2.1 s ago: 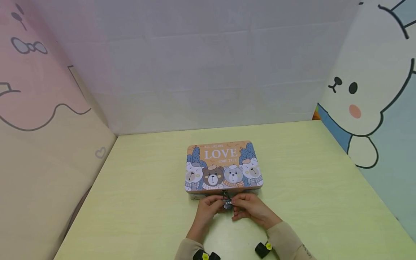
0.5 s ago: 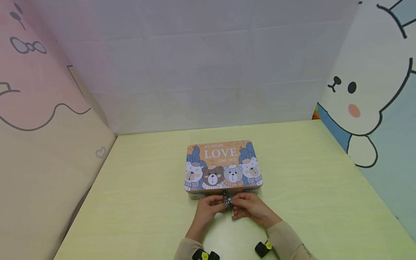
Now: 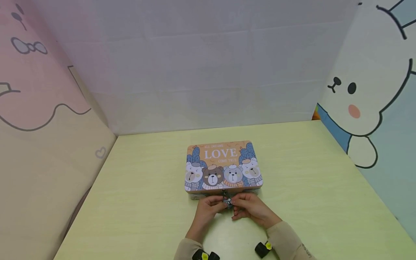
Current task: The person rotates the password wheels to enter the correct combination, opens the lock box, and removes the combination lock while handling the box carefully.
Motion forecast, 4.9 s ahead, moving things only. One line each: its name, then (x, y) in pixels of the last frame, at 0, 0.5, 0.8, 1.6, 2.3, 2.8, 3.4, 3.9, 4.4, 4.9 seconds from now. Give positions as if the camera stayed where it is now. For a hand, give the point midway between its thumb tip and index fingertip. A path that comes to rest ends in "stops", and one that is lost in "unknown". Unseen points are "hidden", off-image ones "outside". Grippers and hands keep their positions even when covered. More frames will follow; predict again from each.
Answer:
left hand: (225, 202) (224, 202) (223, 201) (222, 204) (222, 204) (222, 204) (218, 201) (217, 199) (219, 198) (221, 201)
right hand: (231, 203) (231, 203) (231, 203) (229, 205) (226, 204) (226, 205) (223, 207) (222, 206) (223, 205) (226, 205)

